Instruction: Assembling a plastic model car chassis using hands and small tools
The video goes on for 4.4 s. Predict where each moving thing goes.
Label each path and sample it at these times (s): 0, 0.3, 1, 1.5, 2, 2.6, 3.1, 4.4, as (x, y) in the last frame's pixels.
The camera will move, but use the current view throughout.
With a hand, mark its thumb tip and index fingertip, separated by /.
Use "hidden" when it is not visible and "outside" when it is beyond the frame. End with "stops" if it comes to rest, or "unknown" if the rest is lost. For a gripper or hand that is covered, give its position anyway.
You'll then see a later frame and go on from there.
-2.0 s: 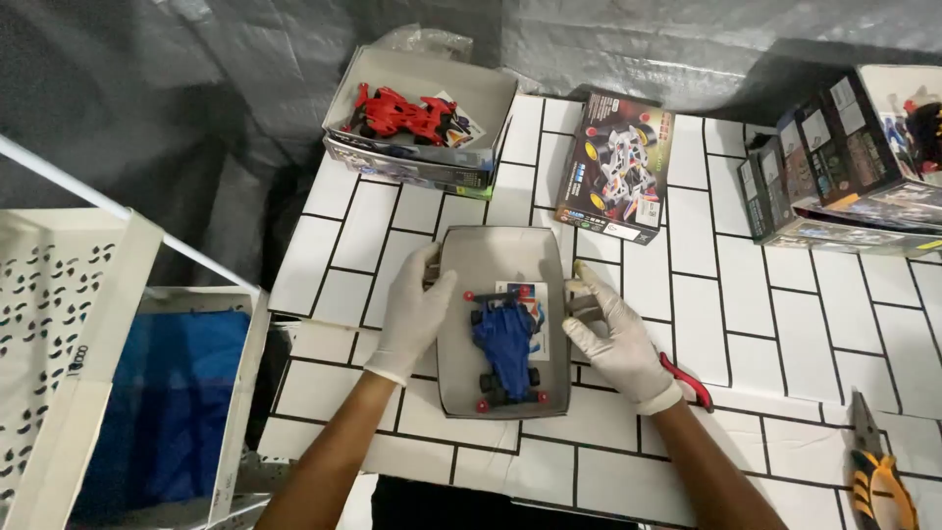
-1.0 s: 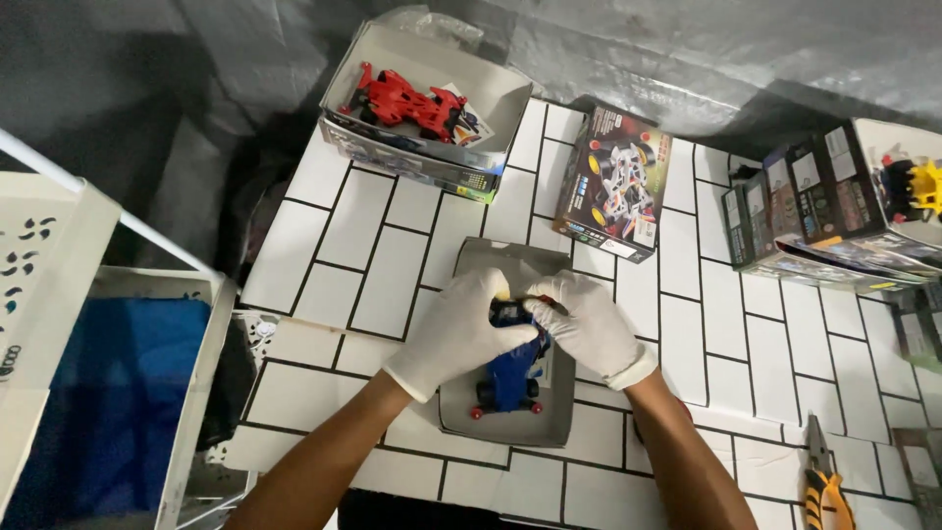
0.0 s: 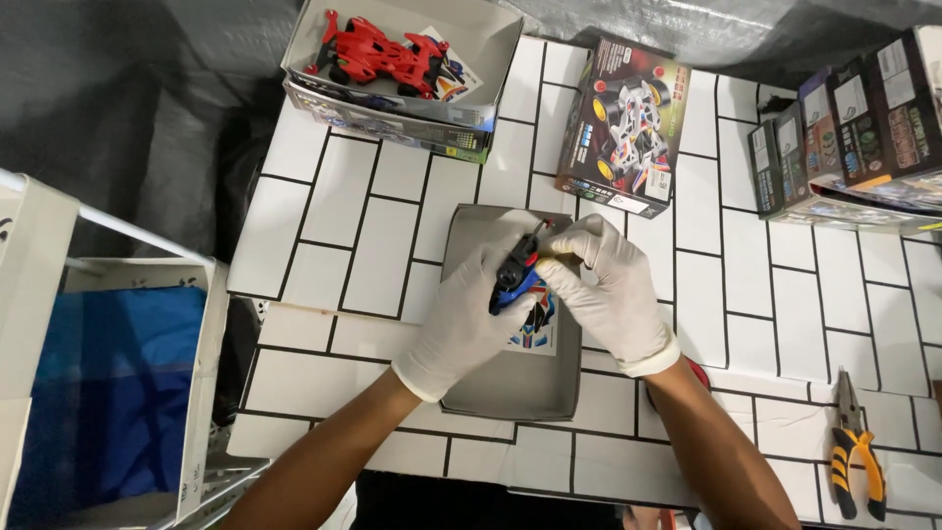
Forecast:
black model car chassis: (511, 277) (518, 281) (518, 287) (519, 290) (512, 288) (509, 290) (504, 303) (513, 300)
small red guide roller: (531, 259) (547, 278) (548, 272) (551, 274) (541, 264) (530, 261) (533, 251) (533, 259)
left hand: (536, 298)/(527, 233) (530, 303)/(525, 235) (532, 303)/(527, 239) (537, 310)/(531, 244) (533, 306)/(530, 240) (527, 303)/(527, 245) (532, 313)/(535, 248) (527, 316)/(521, 252)
right hand: (533, 259)/(546, 251) (543, 259)/(549, 251) (545, 255)/(549, 249) (557, 250)/(559, 250) (556, 253)/(553, 245) (565, 229)/(562, 237) (547, 246)/(548, 250) (550, 248)/(553, 259)

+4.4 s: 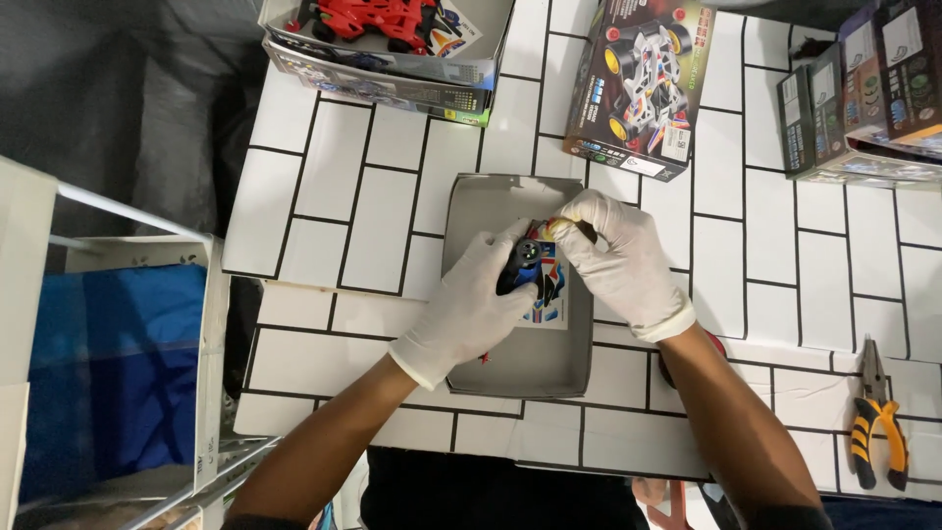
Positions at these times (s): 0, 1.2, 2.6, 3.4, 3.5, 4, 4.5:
black model car chassis: (517, 272) (465, 234) (460, 239) stops
blue car body shell: (515, 278) (485, 237) (482, 228) (485, 228) (483, 229) (482, 228) (491, 233)
left hand: (532, 289)/(525, 222) (484, 231)/(474, 186) (488, 237)/(440, 169) (494, 242)/(442, 174) (495, 238)/(440, 170) (492, 236)/(440, 173) (499, 241)/(449, 174)
right hand: (555, 217)/(559, 229) (520, 272)/(523, 269) (504, 305)/(514, 304) (509, 313)/(523, 298) (511, 313)/(525, 300) (518, 312)/(520, 291) (510, 287)/(528, 247)

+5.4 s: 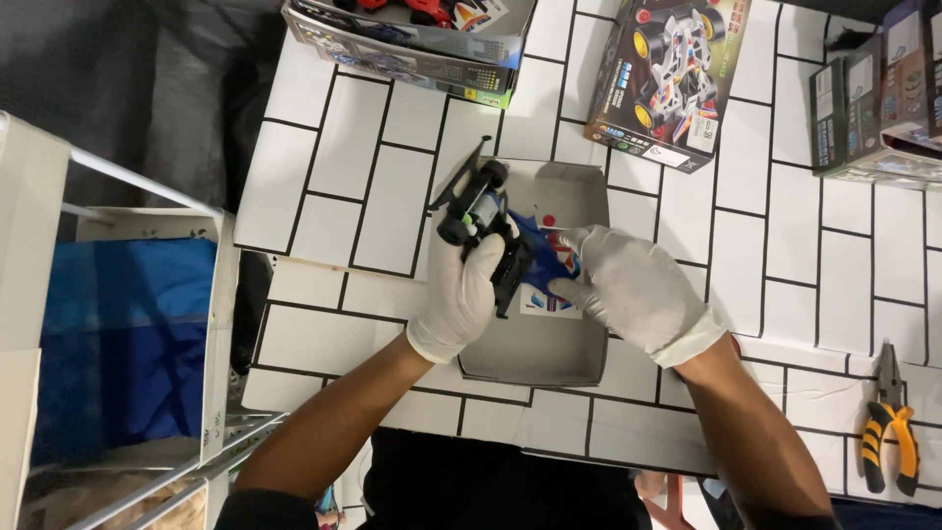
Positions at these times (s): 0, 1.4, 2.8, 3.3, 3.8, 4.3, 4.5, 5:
black model car chassis: (486, 233) (537, 247) (539, 215) (524, 261) (531, 252) (582, 245) (536, 289) (548, 319)
blue car body shell: (542, 256) hidden (584, 324) stops
left hand: (497, 218)/(499, 196) (535, 216)/(548, 245) (557, 242)/(565, 207) (537, 275)/(540, 238) (538, 286)/(535, 240) (477, 268)/(505, 247) (455, 274)/(485, 255) (522, 304)/(515, 264)
right hand: (557, 282)/(564, 246) (537, 261)/(544, 260) (572, 237)/(580, 218) (554, 280)/(552, 268) (606, 258)/(569, 250) (574, 264)/(576, 267) (535, 295)/(553, 291) (556, 291)/(570, 280)

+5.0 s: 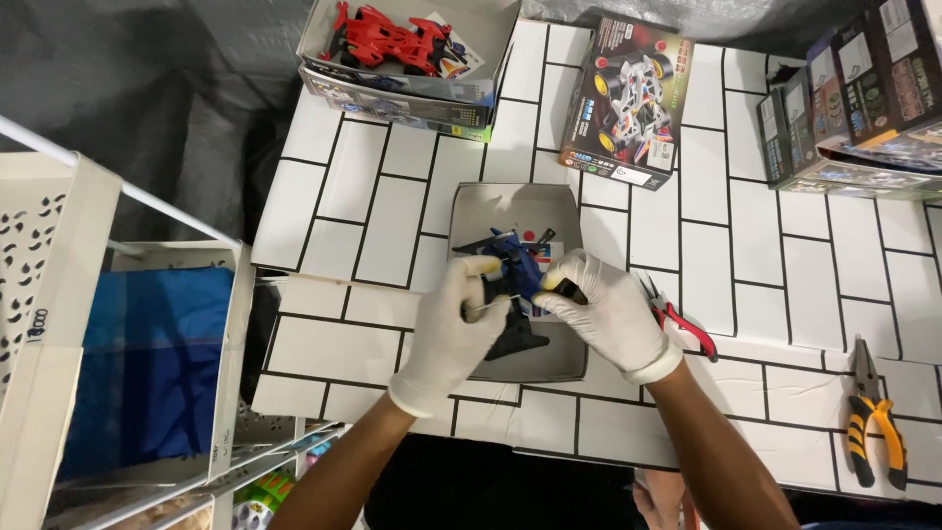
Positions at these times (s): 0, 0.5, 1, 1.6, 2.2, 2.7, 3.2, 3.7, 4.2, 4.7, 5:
small black wheel with axle: hidden (541, 262) (559, 256) (568, 254) (548, 259) (529, 264) (542, 262) (556, 260) (569, 258) stops
left hand: (503, 304)/(496, 269) (544, 286)/(536, 277) (556, 270)/(545, 256) (566, 268)/(558, 257) (536, 273)/(550, 246) (547, 272)/(545, 244) (430, 181)/(426, 170) (542, 237)/(528, 222) (558, 264)/(555, 261) stops
right hand: (536, 294)/(547, 284) (551, 273)/(553, 257) (563, 258)/(571, 249) (578, 255)/(579, 246) (576, 252)/(572, 217) (534, 283)/(551, 273) (551, 278)/(553, 286) (570, 259)/(569, 234) (563, 262)/(572, 250) (569, 261)/(578, 254) (569, 262)/(577, 258)

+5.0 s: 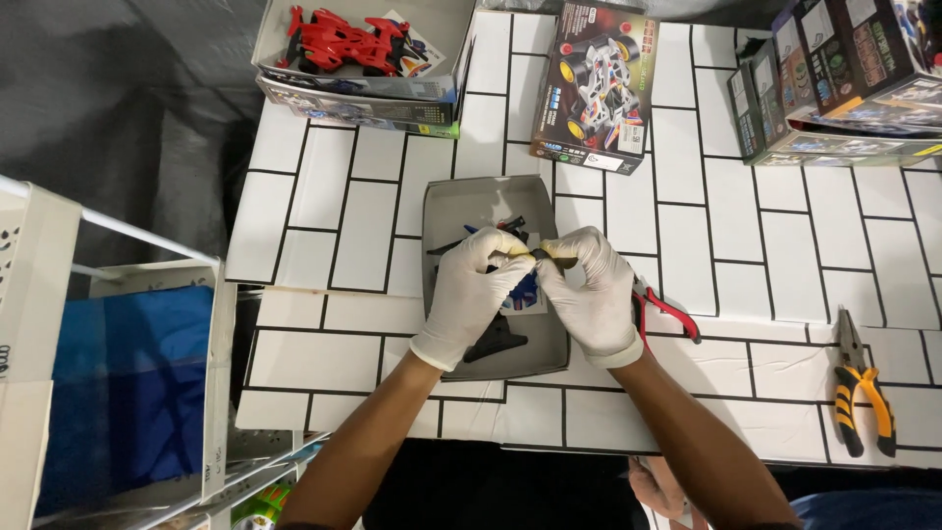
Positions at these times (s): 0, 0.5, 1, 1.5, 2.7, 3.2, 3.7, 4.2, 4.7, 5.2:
black model car chassis: (481, 309) (481, 309) (481, 309) (481, 309) (523, 230) (531, 240) (542, 247) (540, 253) (553, 249) (566, 249)
left hand: (530, 260)/(524, 252) (530, 265)/(524, 256) (497, 243)/(499, 236) (461, 253)/(445, 258) (505, 255)/(507, 253) (519, 260)/(515, 245) (541, 294)/(542, 240) (533, 300)/(535, 242) (544, 299)/(540, 228) (534, 297)/(542, 235)
right hand: (542, 255)/(549, 251) (544, 254)/(551, 254) (556, 239)/(543, 233) (516, 276)/(519, 268) (520, 279)/(527, 254) (514, 283)/(525, 266) (509, 286)/(527, 267) (511, 289)/(522, 279) (509, 292)/(527, 278) (504, 298)/(526, 280)

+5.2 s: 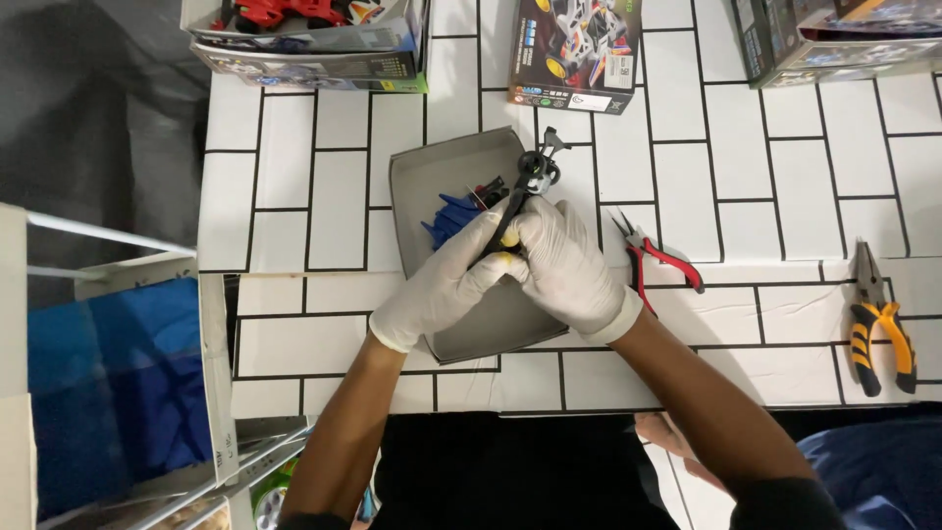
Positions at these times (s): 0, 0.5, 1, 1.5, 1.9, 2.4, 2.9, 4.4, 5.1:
black model car chassis: (515, 206) (516, 208) (480, 177) (495, 190) (516, 194) (484, 176) (506, 199) (497, 259) (508, 260)
left hand: (514, 258)/(518, 189) (512, 266)/(509, 198) (469, 214)/(467, 172) (458, 214)/(471, 180) (491, 233)/(507, 203) (476, 216)/(489, 185) (480, 231)/(493, 200) (468, 218)/(480, 223) (476, 221)/(481, 229)
right hand: (486, 261)/(508, 239) (489, 253)/(509, 240) (513, 235)/(519, 213) (501, 239)/(511, 221) (502, 233)/(511, 236) (514, 225)/(522, 229) (547, 190)/(571, 160) (510, 216)/(516, 203) (523, 205)/(517, 201)

